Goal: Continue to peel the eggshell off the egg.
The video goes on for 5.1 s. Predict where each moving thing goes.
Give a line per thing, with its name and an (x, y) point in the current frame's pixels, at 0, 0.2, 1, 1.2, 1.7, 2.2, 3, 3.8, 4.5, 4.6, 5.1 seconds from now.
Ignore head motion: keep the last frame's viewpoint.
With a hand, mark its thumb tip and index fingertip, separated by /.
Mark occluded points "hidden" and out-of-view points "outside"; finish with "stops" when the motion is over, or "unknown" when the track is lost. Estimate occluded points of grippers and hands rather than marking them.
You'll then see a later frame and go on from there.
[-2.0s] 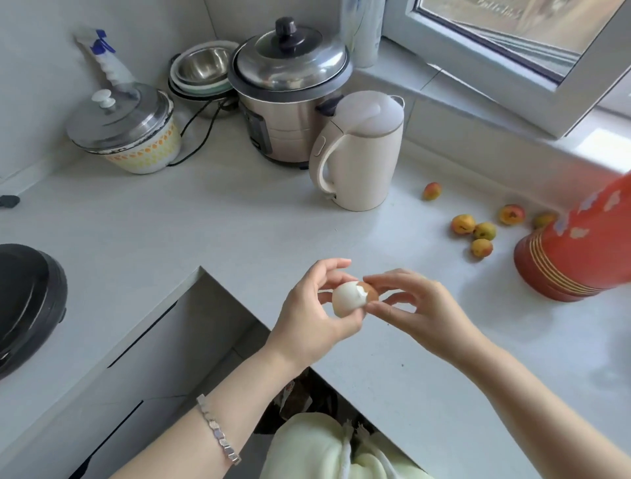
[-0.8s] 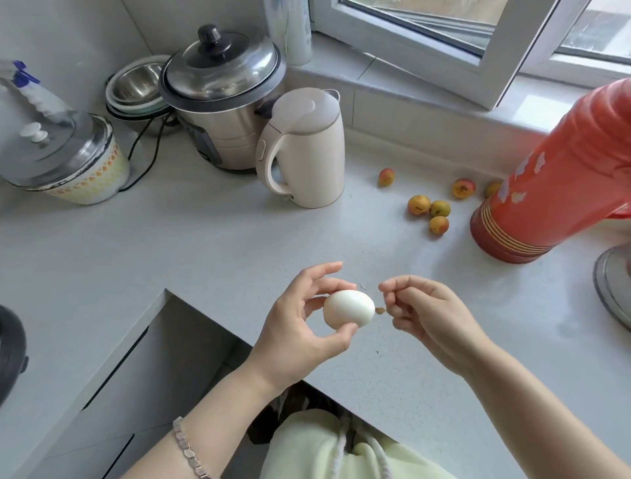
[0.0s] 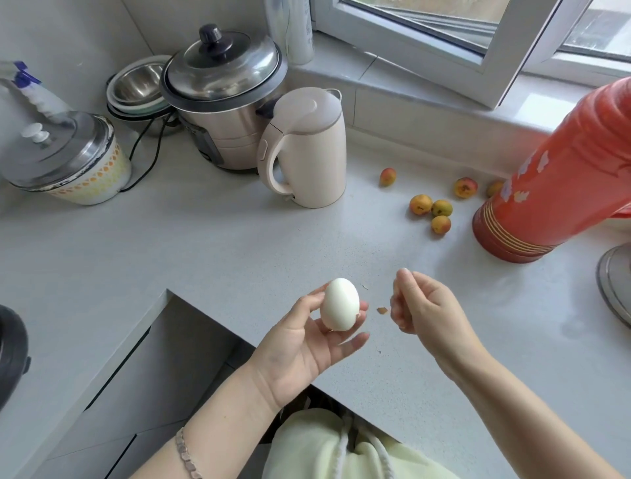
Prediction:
boiled egg: (340, 304) (345, 306) (350, 299) (347, 298) (344, 297) (348, 302) (353, 306) (354, 305) (346, 304) (349, 308) (359, 319)
bunch of brown eggshell pieces: hidden hidden hidden hidden (415, 316) hidden hidden (406, 300) (411, 306) (411, 307) (415, 312)
left hand: (336, 292)/(352, 285) (342, 294)/(370, 295) (345, 286)/(379, 292) (341, 287)/(368, 287) (350, 298)/(355, 288) (337, 286)/(368, 296) (350, 293)/(370, 295) (351, 289)/(378, 298) (347, 290)/(378, 297) (354, 291)/(381, 290) (352, 296)/(390, 312)
right hand: (396, 268)/(393, 299) (358, 285)/(348, 280) (358, 304)/(354, 282) (358, 302)/(356, 296) (411, 286)/(411, 311) (397, 292)/(388, 304) (376, 278)/(374, 295) (370, 291)/(370, 298) (390, 292)/(386, 285) (391, 296)/(385, 288) (364, 314)/(358, 296)

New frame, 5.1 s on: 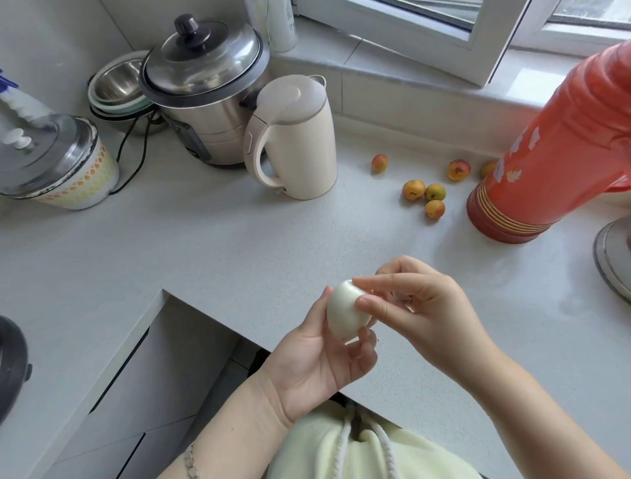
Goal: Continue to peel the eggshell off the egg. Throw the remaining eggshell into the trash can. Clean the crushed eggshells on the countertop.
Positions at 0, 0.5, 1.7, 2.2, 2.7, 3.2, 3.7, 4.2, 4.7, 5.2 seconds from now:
boiled egg: (347, 309) (269, 313) (262, 306) (320, 295) (328, 278) (331, 284) (333, 289) (336, 291) (351, 289) (346, 287)
left hand: (340, 286)/(379, 300) (266, 301)/(267, 294) (271, 304)/(262, 289) (331, 295)/(321, 281) (340, 278)/(330, 268) (342, 283)/(333, 272) (344, 288)/(334, 278) (347, 293)/(337, 281) (358, 292)/(347, 276) (340, 314)/(341, 307)
right hand: (350, 304)/(344, 286) (329, 306)/(321, 310) (326, 300)/(336, 315) (377, 298)/(380, 300) (377, 274)/(372, 277) (368, 276)/(366, 280) (361, 300)/(360, 302) (360, 303)/(363, 309) (406, 272)/(405, 270) (404, 276)/(407, 282)

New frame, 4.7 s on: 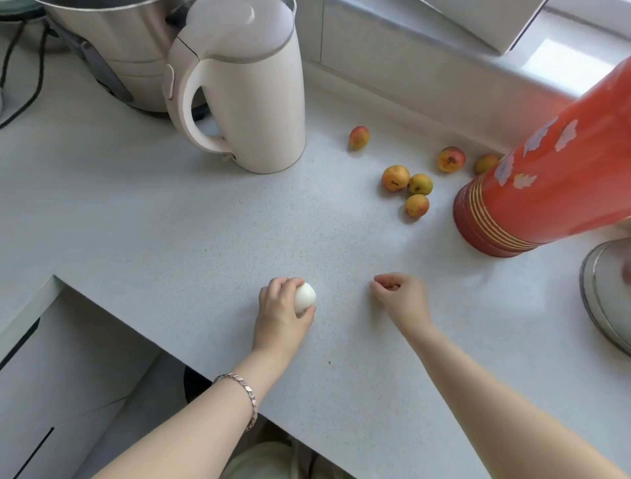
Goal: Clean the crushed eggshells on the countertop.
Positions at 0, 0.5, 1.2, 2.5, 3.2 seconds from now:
left hand: (312, 303)/(301, 280) (285, 333)/(287, 322) (336, 355)/(330, 352) (116, 412)/(123, 417) (117, 417)/(121, 438)
right hand: (374, 282)/(372, 278) (370, 286)/(373, 294) (378, 331)/(370, 332) (157, 396)/(165, 385) (86, 391)/(90, 420)

